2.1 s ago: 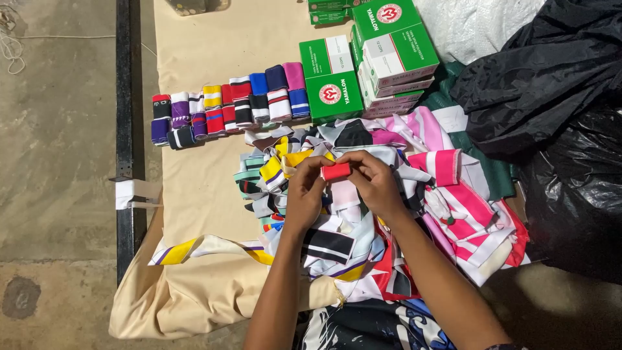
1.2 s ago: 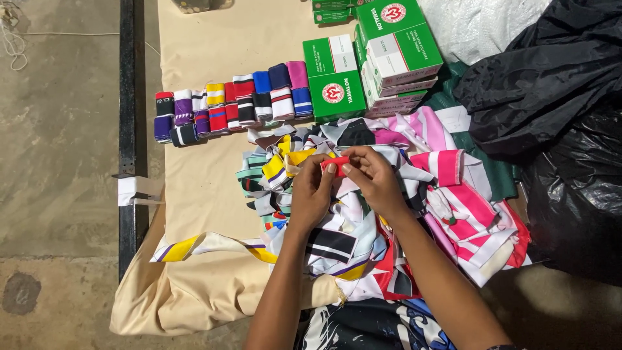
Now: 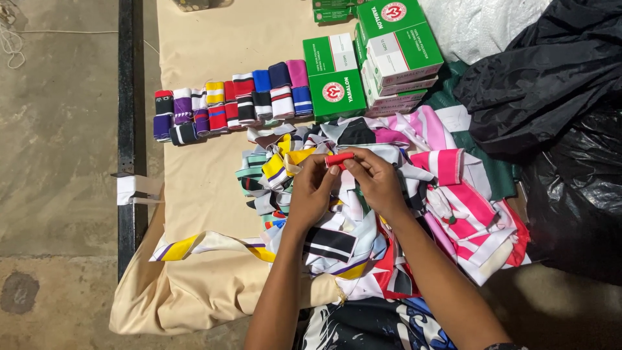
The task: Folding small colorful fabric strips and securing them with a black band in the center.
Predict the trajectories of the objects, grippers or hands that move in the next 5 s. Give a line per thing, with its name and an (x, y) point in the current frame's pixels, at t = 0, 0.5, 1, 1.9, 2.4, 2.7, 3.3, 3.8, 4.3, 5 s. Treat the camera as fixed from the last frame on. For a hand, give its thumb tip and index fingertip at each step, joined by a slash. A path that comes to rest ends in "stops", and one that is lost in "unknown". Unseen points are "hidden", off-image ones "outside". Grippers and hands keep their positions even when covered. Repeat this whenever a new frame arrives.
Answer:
folded red fabric strip: (339, 158) (339, 164) (338, 162) (337, 162) (224, 112) stops
yellow and white fabric strip: hidden hidden hidden hidden (328, 166) (328, 166) (328, 166) (328, 156) (333, 171) (389, 179)
left hand: (333, 167)/(334, 157) (330, 166)/(330, 155) (332, 163)/(330, 147) (335, 169)/(332, 161) (228, 116)/(219, 117) (233, 119)/(222, 119) (234, 131)/(234, 114) (321, 168)/(322, 161) (331, 169)/(332, 157) (352, 185)/(352, 164)
right hand: (347, 160)/(341, 150) (349, 164)/(346, 154) (345, 167)/(346, 147) (354, 161)/(356, 144) (351, 162)/(348, 148) (352, 163)/(348, 149) (352, 162)/(348, 149) (343, 166)/(339, 151) (347, 163)/(335, 160) (420, 192)/(398, 164)

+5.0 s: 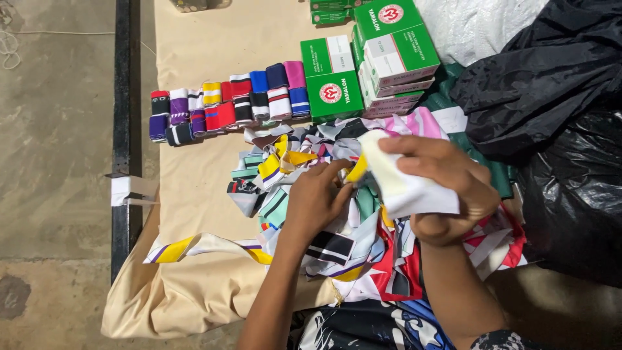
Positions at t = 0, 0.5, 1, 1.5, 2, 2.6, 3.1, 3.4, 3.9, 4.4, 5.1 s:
yellow and white fabric strip: (389, 180) (325, 139) (379, 139) (348, 167) (345, 169) (340, 162) stops
left hand: (351, 186)/(351, 165) (312, 120)/(319, 104) (399, 183)/(402, 106) (343, 180)/(354, 147) (344, 192)/(340, 164) (340, 175)/(336, 169) (339, 176)/(334, 171) (339, 175)/(338, 169) (335, 175)/(335, 169) (334, 178)/(335, 172) (337, 174)/(337, 167)
right hand: (420, 194)/(398, 165) (367, 185)/(354, 179) (364, 201)/(366, 181) (347, 220)/(331, 220) (360, 163)/(365, 189) (350, 170)/(346, 165) (353, 170)/(360, 158) (352, 171)/(351, 157) (345, 173)/(344, 169) (351, 172)/(348, 161) (352, 169)/(349, 168)

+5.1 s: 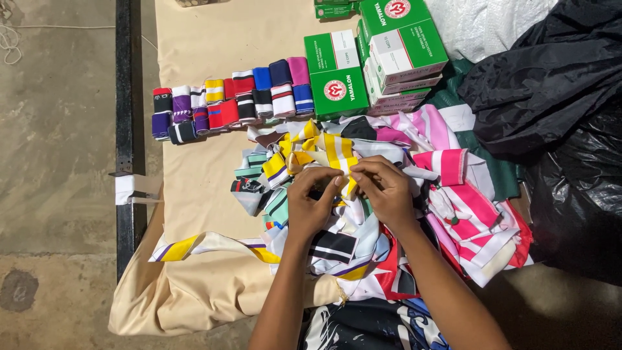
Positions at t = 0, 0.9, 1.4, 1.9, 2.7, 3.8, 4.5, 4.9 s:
left hand: (340, 176)/(341, 169) (339, 178)/(341, 166) (338, 178)/(340, 170) (340, 176)/(341, 162) (342, 177)/(344, 171) (354, 191)/(348, 172) (341, 179)/(344, 173) (344, 181)/(348, 173)
right hand: (356, 171)/(353, 169) (349, 176)/(347, 168) (352, 175)/(348, 170) (351, 175)/(348, 168) (358, 171)/(350, 168) (364, 169)/(365, 158) (353, 176)/(348, 167) (359, 179)/(356, 174)

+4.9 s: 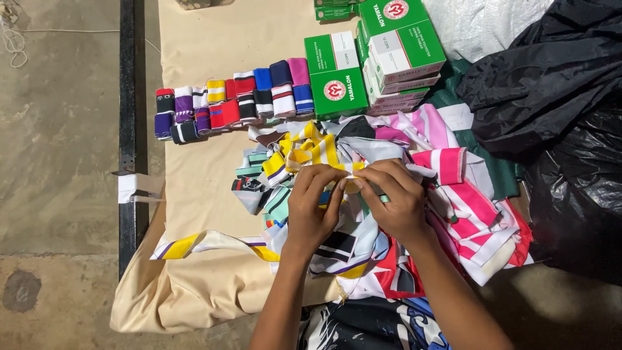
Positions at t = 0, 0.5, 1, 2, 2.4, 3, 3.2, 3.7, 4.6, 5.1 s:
yellow and white fabric strip: (345, 168) (350, 175) (364, 178) (358, 187) (348, 181) (354, 189) (354, 192) (353, 191) (354, 182) (352, 183)
left hand: (343, 180)/(346, 171) (345, 180)/(348, 169) (359, 188)/(354, 176) (367, 185)/(351, 144) (321, 142)/(345, 95) (343, 171)/(352, 166) (352, 188)/(349, 178) (340, 188)/(334, 177) (348, 189)/(348, 177) (344, 190)/(346, 180)
right hand: (358, 177)/(354, 172) (365, 178)/(359, 173) (378, 167)/(376, 158) (381, 175)/(382, 163) (352, 210)/(346, 204) (362, 173)/(358, 163) (360, 179)/(357, 169) (361, 183)/(358, 176) (361, 189)/(356, 182) (360, 187)/(355, 181)

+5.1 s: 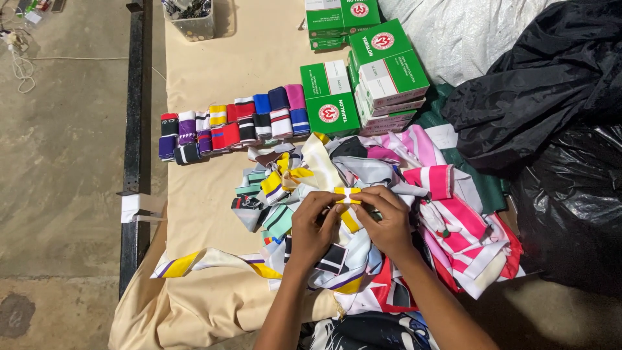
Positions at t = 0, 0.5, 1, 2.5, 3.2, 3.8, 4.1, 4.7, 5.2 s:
right hand: (354, 202)/(350, 196) (354, 204)/(352, 200) (358, 204)/(362, 185) (355, 199)/(349, 186) (354, 189)/(355, 176) (352, 200)/(352, 194) (350, 201)/(348, 192) (351, 199)/(350, 191) (357, 198)/(364, 183)

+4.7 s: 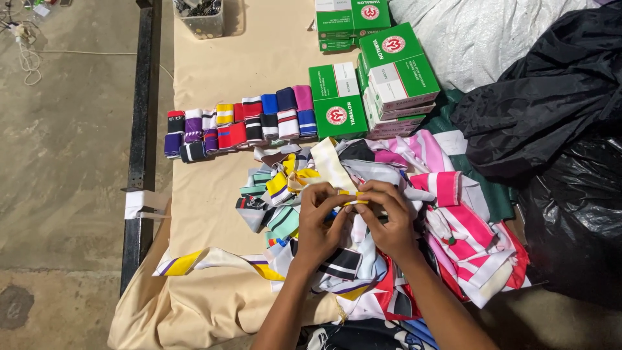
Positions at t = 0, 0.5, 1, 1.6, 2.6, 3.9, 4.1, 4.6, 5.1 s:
left hand: (347, 205)/(352, 195) (346, 207)/(344, 198) (344, 206)/(346, 199) (343, 206)/(344, 203) (350, 207)/(349, 198) (347, 210)/(339, 198) (345, 207)/(341, 203) (349, 210)/(345, 201) (353, 213)/(351, 205)
right hand: (358, 202)/(356, 195) (363, 202)/(371, 187) (356, 206)/(358, 194) (355, 204)/(355, 199) (356, 205)/(353, 197) (365, 203)/(376, 190) (361, 207)/(369, 202) (357, 206)/(355, 198) (357, 209)/(354, 204)

